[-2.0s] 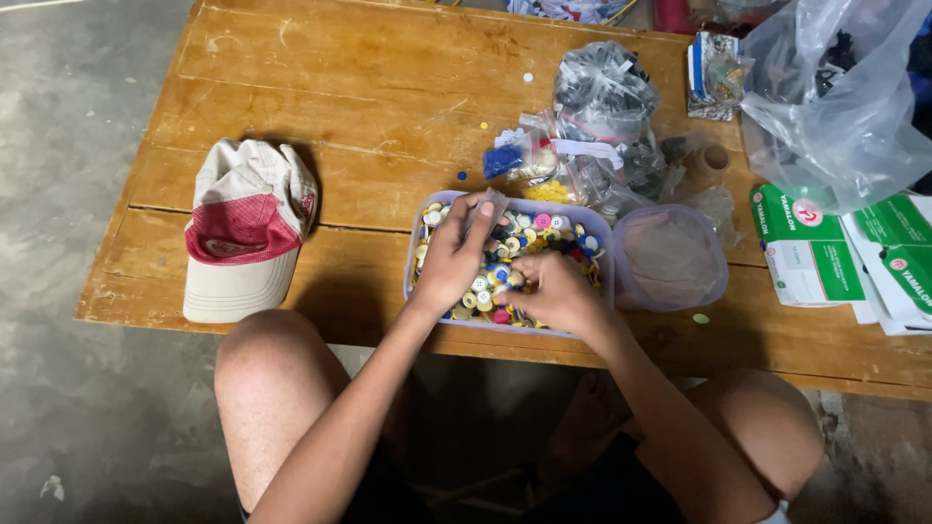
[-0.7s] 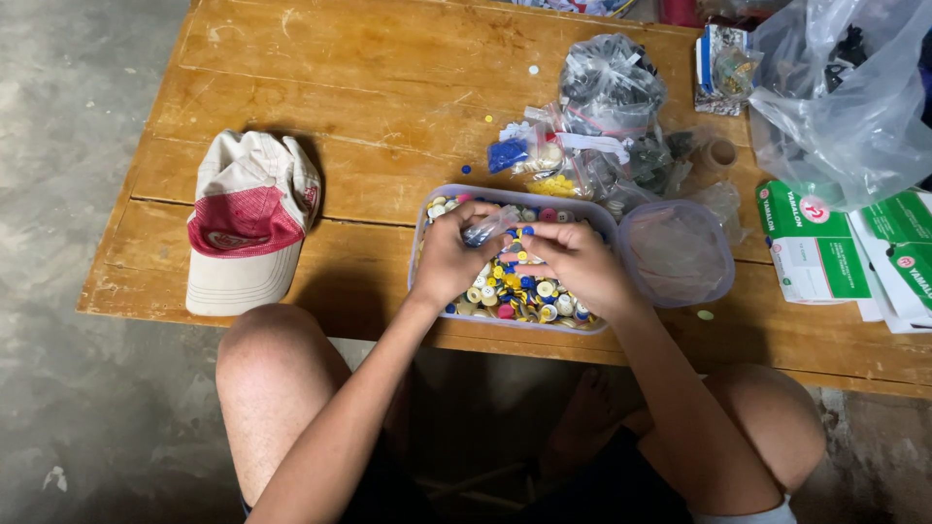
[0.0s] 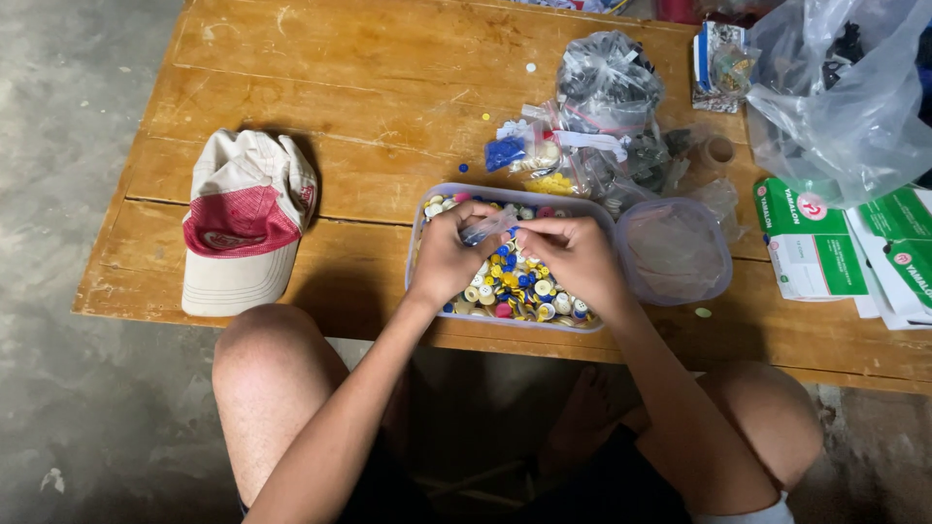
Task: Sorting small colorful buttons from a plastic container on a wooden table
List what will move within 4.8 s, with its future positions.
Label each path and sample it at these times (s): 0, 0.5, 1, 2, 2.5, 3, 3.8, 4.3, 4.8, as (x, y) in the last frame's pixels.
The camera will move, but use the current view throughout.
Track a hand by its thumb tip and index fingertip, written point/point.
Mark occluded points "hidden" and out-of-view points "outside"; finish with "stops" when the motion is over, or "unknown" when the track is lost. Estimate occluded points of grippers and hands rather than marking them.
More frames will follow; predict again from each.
blue button: (514, 230) (528, 205) hidden hidden (539, 209) (539, 211) (537, 214) (529, 213) hidden
left hand: (506, 237)/(503, 214) (518, 218)/(520, 215) (518, 211)/(517, 206) (519, 215)/(517, 209) (516, 208)/(530, 204) (525, 217)/(536, 209) (528, 226)/(535, 218) (519, 216)/(535, 215) (494, 194)/(521, 202)
right hand: (521, 237)/(515, 225) (537, 207)/(526, 201) (548, 220)/(529, 194) (521, 243)/(512, 227) (546, 210)/(539, 189) (545, 208)/(539, 190) (542, 212)/(536, 193) (549, 200)/(529, 191) (554, 205)/(537, 193)

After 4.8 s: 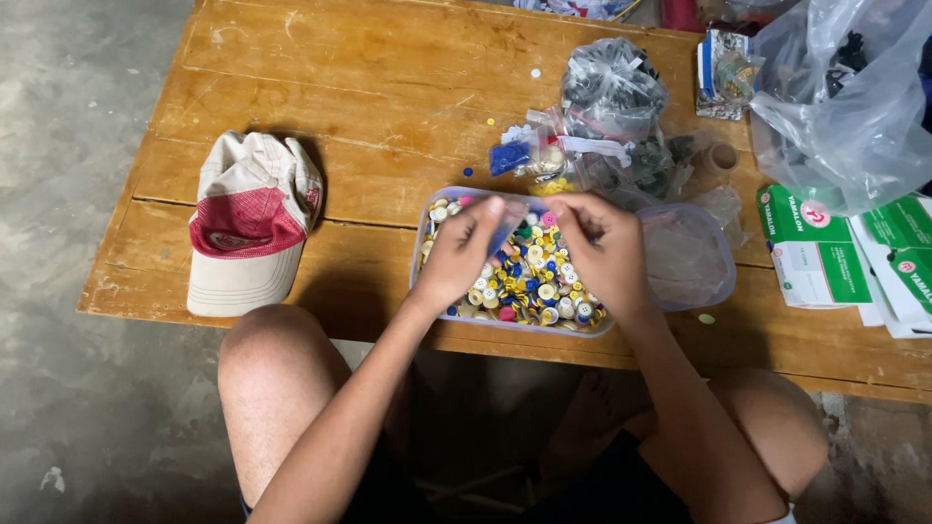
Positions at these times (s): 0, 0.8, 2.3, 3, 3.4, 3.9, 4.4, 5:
small clear zip bag: (504, 223) (469, 206) (477, 228) (487, 243) (482, 234) (475, 222) (473, 222) (469, 218)
blue button: hidden hidden hidden (513, 256) (512, 246) (516, 231) (515, 231) hidden
left hand: (500, 198)/(526, 207) (507, 205)/(480, 189) (498, 233)/(488, 222) (494, 268)/(497, 239) (500, 255)/(500, 230) (506, 239)/(495, 221) (509, 238)/(495, 218) (501, 216)/(488, 225)
right hand: (559, 210)/(542, 198) (522, 257)/(521, 256) (523, 261)/(509, 254) (512, 264)/(505, 253) (509, 261)/(503, 240) (515, 243)/(514, 225) (519, 237)/(512, 223) (515, 252)/(500, 240)

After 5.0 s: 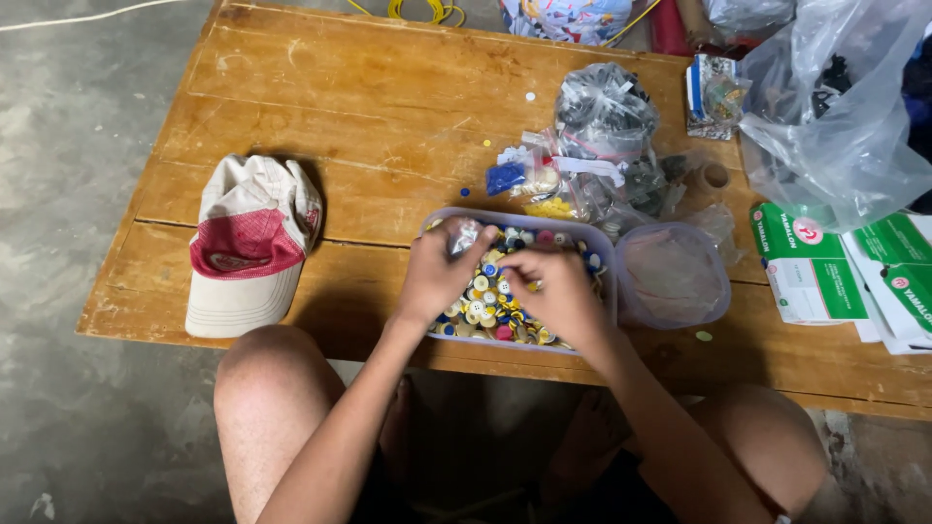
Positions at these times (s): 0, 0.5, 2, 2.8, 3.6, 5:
small clear zip bag: (463, 237) (475, 254) (490, 253) (470, 238) (499, 271) (494, 266)
blue button: hidden (497, 273) (502, 251) hidden hidden hidden
left hand: (495, 236)/(483, 244) (489, 262)/(486, 249) (502, 270)/(502, 242) (502, 234)/(480, 222) (516, 283)/(521, 265) (512, 271)/(516, 263)
right hand: (510, 271)/(495, 260) (492, 276)/(489, 269) (515, 251)/(509, 238) (515, 277)/(511, 265) (531, 284)/(528, 289) (521, 263)/(515, 258)

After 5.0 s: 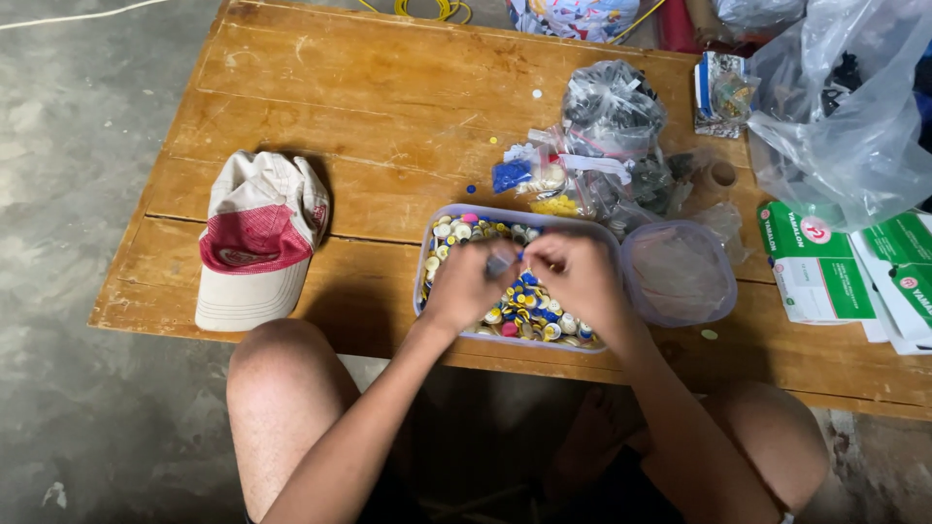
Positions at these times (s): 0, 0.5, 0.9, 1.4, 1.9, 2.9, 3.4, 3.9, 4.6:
small clear zip bag: (501, 262) (485, 241) (489, 243) (503, 249) (495, 246) (507, 269) (500, 268) (494, 260) (495, 242)
blue button: (523, 258) (526, 237) (534, 230) (530, 232) hidden hidden hidden hidden hidden
blue button: hidden hidden hidden hidden hidden hidden hidden (516, 261) (528, 239)
left hand: (519, 268)/(523, 259) (521, 243)/(519, 232) (525, 233)/(524, 216) (533, 261)/(530, 226) (493, 212)/(511, 222) (510, 287)/(508, 270) (508, 283)/(508, 269) (509, 270)/(517, 258) (525, 249)/(525, 232)
right hand: (527, 260)/(522, 255) (524, 246)/(523, 227) (541, 235)/(536, 217) (537, 238)/(532, 219) (546, 262)/(539, 258) (529, 280)/(523, 282) (524, 282)/(520, 280) (522, 269)/(516, 255) (531, 247)/(530, 230)

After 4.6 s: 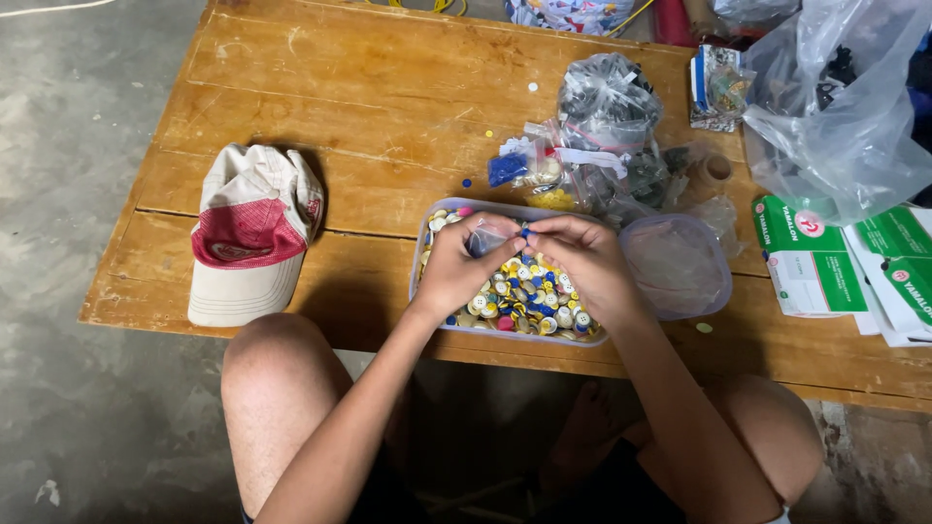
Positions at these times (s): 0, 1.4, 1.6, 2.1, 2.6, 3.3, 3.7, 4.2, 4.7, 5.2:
small clear zip bag: (491, 236) (474, 234) (480, 230) (489, 231) (497, 248) (511, 269) (505, 265) (509, 291) (505, 282) (486, 242)
blue button: hidden hidden hidden hidden hidden hidden hidden (536, 291) (537, 290) (526, 249)
left hand: (521, 243)/(521, 226) (471, 199)/(488, 209) (488, 221)/(489, 207) (500, 234)/(498, 211) (512, 255)/(510, 253) (500, 279)/(512, 256) (500, 279)/(510, 261) (504, 306)/(513, 291) (505, 293)/(520, 275) (517, 251)/(518, 235)
right hand: (527, 241)/(526, 224) (533, 285)/(530, 279) (518, 296)/(519, 281) (520, 265)/(512, 243) (533, 296)/(530, 283) (538, 301)/(530, 302) (529, 299)/(523, 295) (529, 300)/(524, 287) (532, 298)/(530, 295) (529, 256)/(529, 246)

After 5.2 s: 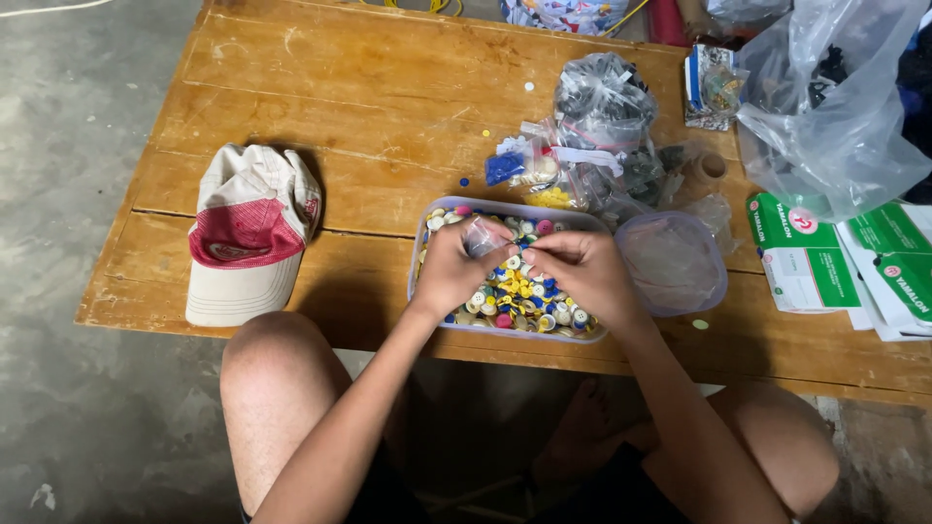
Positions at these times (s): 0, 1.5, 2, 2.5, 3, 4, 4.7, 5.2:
small clear zip bag: (484, 239) (500, 256) (488, 237) (487, 234) (491, 239) (503, 250) (477, 244) (489, 238)
blue button: hidden hidden hidden (530, 259) (528, 241) (521, 242) hidden hidden
left hand: (514, 248)/(515, 232) (523, 268)/(511, 266) (518, 233)/(511, 252) (524, 239)/(509, 241) (518, 250)/(516, 237) (528, 260)/(527, 250) (494, 210)/(495, 238) (526, 243)/(506, 231)
right hand: (526, 253)/(526, 243) (516, 253)/(503, 225) (549, 288)/(545, 281) (532, 270)/(525, 261) (534, 249)/(530, 234) (531, 240)/(526, 229) (543, 304)/(542, 287) (539, 282)/(532, 277)

